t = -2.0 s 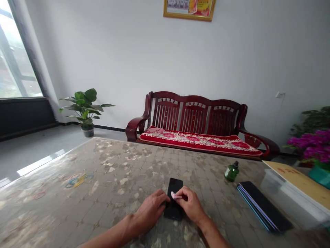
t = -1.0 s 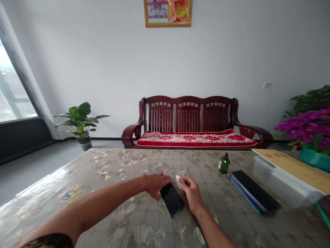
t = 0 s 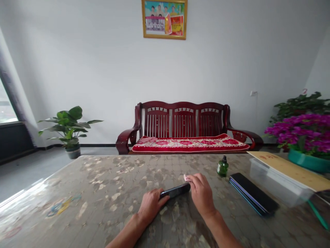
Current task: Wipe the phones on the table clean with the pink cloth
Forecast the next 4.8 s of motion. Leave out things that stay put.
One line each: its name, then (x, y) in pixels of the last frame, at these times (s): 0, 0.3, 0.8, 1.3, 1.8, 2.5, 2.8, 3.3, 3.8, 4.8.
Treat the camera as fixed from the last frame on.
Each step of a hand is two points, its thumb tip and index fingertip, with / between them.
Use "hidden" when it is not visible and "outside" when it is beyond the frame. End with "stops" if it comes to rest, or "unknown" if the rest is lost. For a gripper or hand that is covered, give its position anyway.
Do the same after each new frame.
blue smartphone: (175, 192) (175, 192) (176, 191) (175, 191) (173, 193) (175, 191) (178, 188) (174, 192) (175, 190) (180, 188)
small pink cloth: (187, 178) (183, 181) (185, 180) (180, 182) (173, 185) (178, 182) (163, 190) (172, 185) (183, 180) (184, 179)
left hand: (166, 196)/(163, 200) (167, 196)/(164, 199) (168, 194)/(165, 198) (168, 194)/(165, 198) (168, 195)/(165, 198) (168, 195)/(165, 198) (168, 195)/(167, 198) (168, 195)/(165, 198) (167, 194)/(164, 198) (175, 190)/(174, 189)
right hand: (191, 179)/(187, 179) (187, 184)/(182, 182) (188, 182)/(183, 179) (183, 185)/(178, 182) (176, 187)/(171, 184) (182, 184)/(177, 183) (167, 192)/(162, 190) (175, 187)/(170, 185) (186, 181)/(181, 180) (187, 181)/(183, 180)

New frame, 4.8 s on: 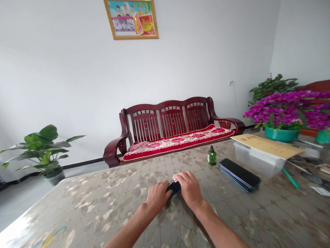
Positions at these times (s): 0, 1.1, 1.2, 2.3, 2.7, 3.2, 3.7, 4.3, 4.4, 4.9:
blue smartphone: (174, 187) (170, 186) (170, 186) (168, 186) (169, 185) (172, 184) (173, 186) (164, 197) (165, 196) (167, 193)
small pink cloth: (175, 178) (172, 175) (173, 175) (172, 176) (179, 171) (178, 171) (176, 172) (165, 188) (169, 185) (161, 193)
left hand: (169, 191)/(168, 190) (166, 188)/(166, 193) (166, 188)/(166, 192) (165, 189)/(165, 191) (166, 184)/(165, 187) (169, 183)/(169, 181) (170, 180)/(170, 178) (161, 198)/(163, 197) stops
right hand: (179, 179)/(174, 179) (178, 177)/(172, 174) (179, 177)/(173, 174) (178, 179)/(171, 175) (180, 173)/(178, 172) (180, 174)/(178, 171) (181, 175)/(177, 172) (169, 190)/(164, 188) (173, 186)/(167, 186) (164, 195)/(158, 193)

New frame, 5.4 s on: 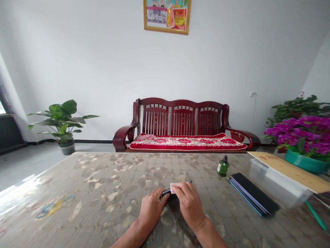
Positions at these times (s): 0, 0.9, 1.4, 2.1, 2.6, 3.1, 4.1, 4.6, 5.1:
blue smartphone: (174, 194) (175, 192) (176, 193) (175, 194) (176, 193) (176, 193) (176, 202) (183, 211) (183, 213)
small pink cloth: (173, 188) (187, 180) (188, 180) (184, 181) (188, 178) (190, 179) (182, 182) (178, 184) (177, 186)
left hand: (166, 194)/(168, 194) (165, 194)/(166, 197) (166, 195)/(168, 197) (166, 195)/(168, 196) (165, 196)/(166, 197) (165, 195)/(166, 197) (171, 209)/(175, 195) (180, 241)/(185, 213) (184, 240)/(184, 212)
right hand: (176, 191)/(171, 188) (192, 182)/(185, 179) (192, 182)/(186, 180) (187, 183)/(182, 182) (193, 180)/(186, 179) (195, 179)/(189, 178) (184, 182)/(181, 180) (181, 185)/(178, 182) (178, 186)/(176, 184)

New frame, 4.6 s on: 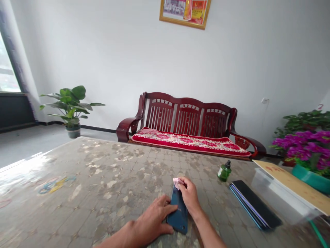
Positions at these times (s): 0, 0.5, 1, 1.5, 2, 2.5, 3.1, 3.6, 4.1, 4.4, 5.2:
blue smartphone: (178, 209) (178, 211) (177, 208) (178, 208) (174, 206) (175, 202) (174, 205) (162, 207) (163, 200) stops
small pink cloth: (177, 182) (175, 183) (175, 193) (176, 189) (170, 183) (173, 180) (172, 183) (160, 193) (162, 191) (164, 180) (167, 190)
left hand: (173, 239)/(180, 211) (177, 238)/(180, 211) (180, 240)/(181, 216) (180, 234)/(180, 215) (174, 227)/(173, 210) (171, 225)/(170, 211) (169, 227)/(173, 212) (155, 228)/(161, 211) (157, 217)/(162, 204) stops
right hand: (179, 183)/(177, 180) (177, 183)/(175, 181) (179, 193)/(174, 197) (180, 191)/(175, 194) (174, 184)/(167, 182) (176, 182)/(171, 186) (175, 184)/(170, 187) (164, 191)/(158, 196) (166, 190)/(161, 194) (167, 181)/(162, 185) (172, 189)/(164, 191)

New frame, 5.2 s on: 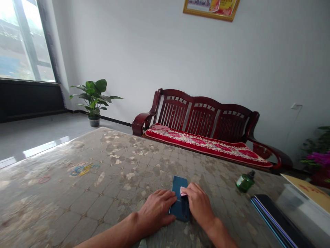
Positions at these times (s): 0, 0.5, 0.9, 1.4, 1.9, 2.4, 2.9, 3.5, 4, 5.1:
small pink cloth: (183, 191) (185, 183) (185, 181) (184, 192) (182, 196) (179, 195) (176, 188) (178, 190) (183, 186) (184, 198)
left hand: (172, 220)/(179, 203) (173, 219)/(179, 203) (173, 219)/(179, 203) (174, 219)/(179, 204) (176, 219)/(176, 210) (177, 220)/(174, 212) (178, 220)/(172, 214) (177, 219)/(172, 214) (176, 219)/(172, 214) (176, 218)/(174, 212)
right hand: (188, 191)/(180, 191) (189, 184)/(183, 186) (189, 183)/(183, 184) (189, 192)/(182, 195) (186, 196)/(180, 199) (184, 195)/(178, 199) (180, 189)/(175, 194) (182, 191)/(177, 196) (187, 187)/(182, 191) (189, 199)/(183, 204)

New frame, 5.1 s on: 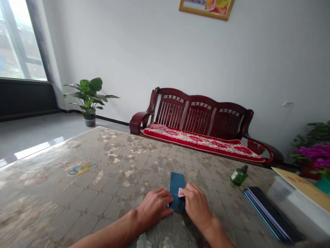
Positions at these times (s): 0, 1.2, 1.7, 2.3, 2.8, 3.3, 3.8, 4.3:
blue smartphone: (177, 193) (176, 191) (176, 192) (177, 192) (177, 192) (176, 195) (174, 204) (177, 202)
small pink cloth: (181, 192) (172, 196) (177, 204) (187, 202) (182, 204) (177, 192) (175, 193) (178, 190)
left hand: (174, 210)/(172, 206) (167, 193)/(173, 195) (165, 193)/(173, 194) (164, 194)/(173, 192) (166, 187)/(177, 184) (168, 189)/(179, 182) (163, 198)/(171, 191) (165, 193)/(168, 190)
right hand: (187, 193)/(180, 198) (178, 196)/(171, 203) (182, 203)/(177, 213) (193, 201)/(186, 207) (188, 204)/(180, 211) (177, 192)/(176, 196) (176, 194)/(173, 196) (177, 192)/(177, 192)

